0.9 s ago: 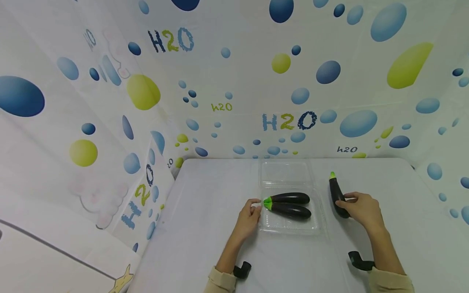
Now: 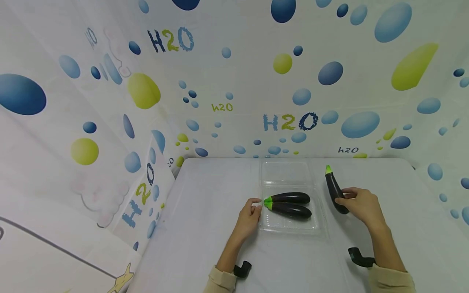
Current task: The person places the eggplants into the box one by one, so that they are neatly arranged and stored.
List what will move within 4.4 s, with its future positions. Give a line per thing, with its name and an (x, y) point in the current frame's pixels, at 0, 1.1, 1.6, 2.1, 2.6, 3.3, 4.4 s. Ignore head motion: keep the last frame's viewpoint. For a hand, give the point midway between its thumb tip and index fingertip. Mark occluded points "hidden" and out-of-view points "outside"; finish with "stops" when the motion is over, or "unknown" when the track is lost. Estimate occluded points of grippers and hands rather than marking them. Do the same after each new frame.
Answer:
dark purple eggplant with green stem: (335, 190) (332, 183) (329, 186) (325, 188) (319, 187) (310, 189) (295, 200)
right hand: (334, 197) (331, 189) (327, 193) (323, 193) (318, 192) (310, 194) (296, 204)

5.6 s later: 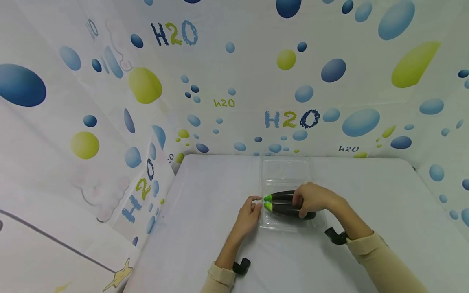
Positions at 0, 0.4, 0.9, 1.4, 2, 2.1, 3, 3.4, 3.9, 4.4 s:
left hand: (256, 201) (256, 201) (256, 201) (256, 201) (255, 201) (255, 201) (254, 199) (251, 193) (253, 186) (255, 184)
right hand: (292, 212) (292, 215) (291, 217) (291, 218) (287, 207) (287, 205) (309, 190) (314, 184) (316, 186) (315, 187)

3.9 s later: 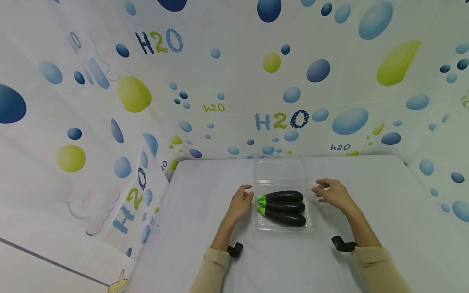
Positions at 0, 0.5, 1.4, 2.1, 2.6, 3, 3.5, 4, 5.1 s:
left hand: (247, 189) (249, 187) (248, 186) (248, 186) (247, 188) (247, 191) (246, 191) (244, 202) (248, 224)
right hand: (308, 185) (308, 187) (305, 185) (305, 186) (307, 189) (309, 190) (311, 192) (314, 200) (313, 225)

